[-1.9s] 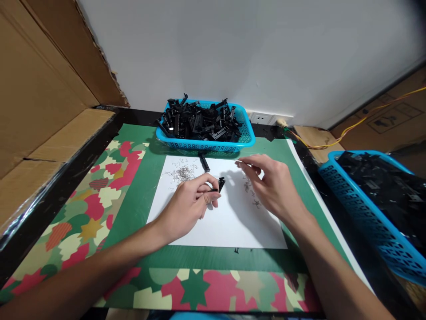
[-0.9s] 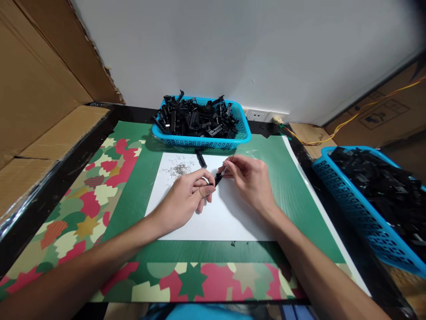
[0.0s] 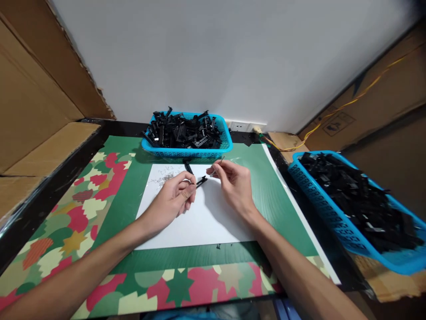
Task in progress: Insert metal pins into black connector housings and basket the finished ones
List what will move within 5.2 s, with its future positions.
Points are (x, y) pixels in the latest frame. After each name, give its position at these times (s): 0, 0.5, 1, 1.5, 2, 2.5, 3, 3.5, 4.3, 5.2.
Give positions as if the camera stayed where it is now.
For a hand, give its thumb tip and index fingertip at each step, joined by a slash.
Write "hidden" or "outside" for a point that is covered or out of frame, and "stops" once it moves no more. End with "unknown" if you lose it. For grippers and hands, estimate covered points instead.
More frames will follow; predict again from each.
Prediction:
black connector housing: (188, 168) (188, 168) (188, 168) (187, 170) (195, 168) (204, 181) (199, 172) (201, 174) (200, 176) (199, 186)
thin metal rod tool: (216, 165) (234, 166) (396, 191) (296, 177) (214, 166) (238, 173) (236, 175) (230, 174) hidden hidden
small dark-handled metal tool: hidden hidden (149, 167) (160, 170) hidden hidden hidden hidden hidden hidden
left hand: (199, 184)/(196, 188) (195, 177)/(199, 176) (165, 157)/(166, 154) (168, 164)/(173, 163) (186, 177)/(190, 163) (190, 185)/(194, 183) (192, 186)/(195, 186) (196, 187)/(201, 186) (199, 185)/(202, 194) (199, 188)/(194, 201)
right hand: (216, 165)/(211, 174) (224, 179)/(219, 183) (380, 189)/(387, 196) (190, 176)/(196, 173) (207, 168)/(208, 172) (229, 174)/(228, 178) (228, 179)/(229, 184) (225, 178)/(224, 180) (206, 180)/(202, 183) (208, 191)/(199, 191)

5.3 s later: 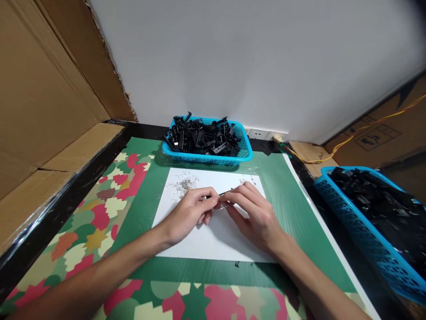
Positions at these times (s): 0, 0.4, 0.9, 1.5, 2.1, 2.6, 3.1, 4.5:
black connector housing: (222, 195) (221, 185) (220, 186) (221, 184) (221, 185) (222, 185) (228, 193) (220, 203)
thin metal rod tool: (226, 203) (236, 202) (231, 208) (229, 206) (229, 205) hidden hidden (233, 188)
left hand: (220, 196)/(216, 211) (223, 199)/(216, 179) (223, 204)/(218, 180) (224, 202)/(211, 185) (227, 206)/(212, 186) (225, 204)/(212, 188) (227, 206)/(221, 195) (216, 208)/(219, 210)
right hand: (229, 202)/(220, 202) (233, 196)/(230, 199) (230, 200)/(225, 202) (230, 199)/(223, 199) (232, 200)/(225, 201) (235, 200)/(223, 196) (244, 198)/(229, 201) (228, 193)/(226, 199)

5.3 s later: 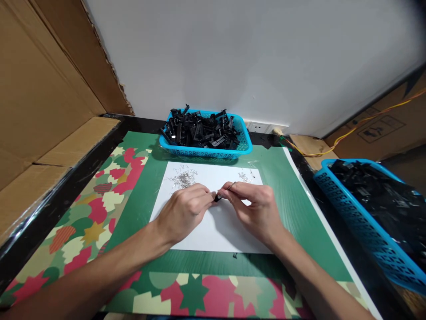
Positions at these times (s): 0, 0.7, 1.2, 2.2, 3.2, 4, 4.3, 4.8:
black connector housing: (218, 196) (195, 170) (181, 162) (217, 174) (223, 189) stops
thin metal rod tool: hidden hidden (200, 190) (221, 184) hidden hidden hidden hidden
left hand: (214, 200)/(216, 205) (204, 171)/(199, 169) (191, 160)/(187, 158) (213, 183)/(213, 188) (220, 196)/(220, 188) (222, 197)/(222, 195) (222, 198)/(222, 195) (218, 187)/(219, 195)
right hand: (225, 189)/(224, 202) (235, 171)/(230, 179) (199, 195)/(196, 197) (216, 184)/(216, 189) (241, 169)/(243, 175) (231, 183)/(228, 190) stops

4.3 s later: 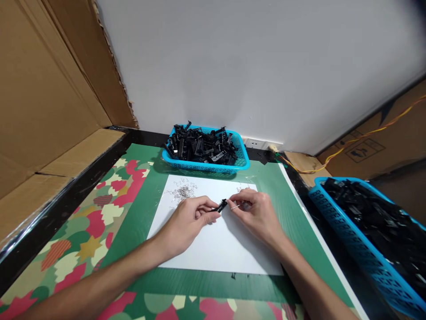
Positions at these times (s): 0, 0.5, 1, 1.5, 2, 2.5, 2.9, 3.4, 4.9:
black connector housing: (221, 206) (222, 207) (205, 214) (204, 216) (204, 217) (204, 221) (204, 224) (203, 224) (204, 207)
thin metal rod tool: hidden hidden (238, 228) (228, 240) (223, 249) (226, 249) (222, 257) (222, 260) (223, 228)
left hand: (221, 214)/(221, 210) (217, 203)/(218, 211) (204, 187)/(209, 207) (205, 188)/(209, 209) (207, 190)/(208, 211) (207, 191)/(210, 214) (208, 195)/(212, 218) (206, 193)/(211, 217) (194, 189)/(203, 201)
right hand: (230, 201)/(228, 206) (229, 200)/(227, 203) (224, 221)/(222, 228) (214, 231)/(209, 236) (212, 236)/(203, 242) (212, 240)/(208, 248) (210, 244)/(205, 252) (211, 246)/(204, 253) (214, 221)/(211, 216)

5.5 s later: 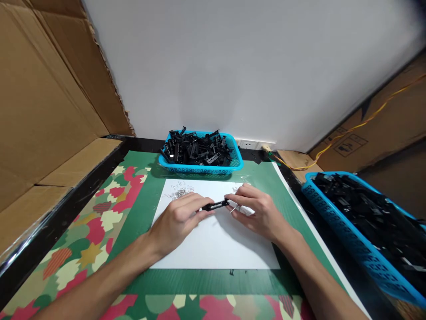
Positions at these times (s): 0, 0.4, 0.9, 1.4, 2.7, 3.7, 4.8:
black connector housing: (216, 205) (216, 207) (216, 209) (216, 210) (215, 208) (217, 209) (419, 224)
thin metal rod tool: (234, 208) (232, 206) (230, 204) (229, 202) (233, 190) (233, 192) (391, 204)
left hand: (211, 213)/(216, 206) (210, 214)/(217, 209) (211, 218)/(218, 214) (211, 217)/(218, 214) (211, 214)/(215, 215) (212, 214)/(212, 223) (198, 195)/(201, 188)
right hand: (231, 207)/(224, 200) (241, 192)/(229, 188) (227, 197)/(228, 203) (228, 204)/(224, 208) (228, 189)/(226, 195) (225, 195)/(224, 201) (409, 214)/(405, 213)

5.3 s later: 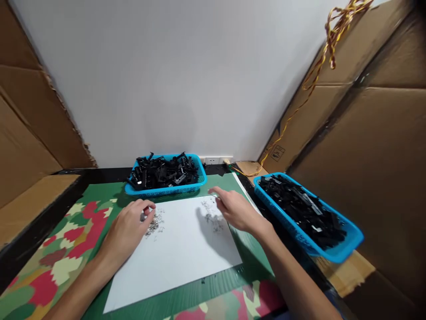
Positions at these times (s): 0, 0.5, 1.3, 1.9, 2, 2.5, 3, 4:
black connector housing: hidden hidden (182, 177) (188, 172) (188, 173) (183, 224) stops
left hand: (150, 210)/(152, 210) (154, 216)/(153, 220) (151, 209)/(152, 212) (152, 208)/(156, 196) (154, 209)/(156, 192) (177, 233)/(184, 220) (174, 230)/(183, 221) (177, 223)/(183, 224)

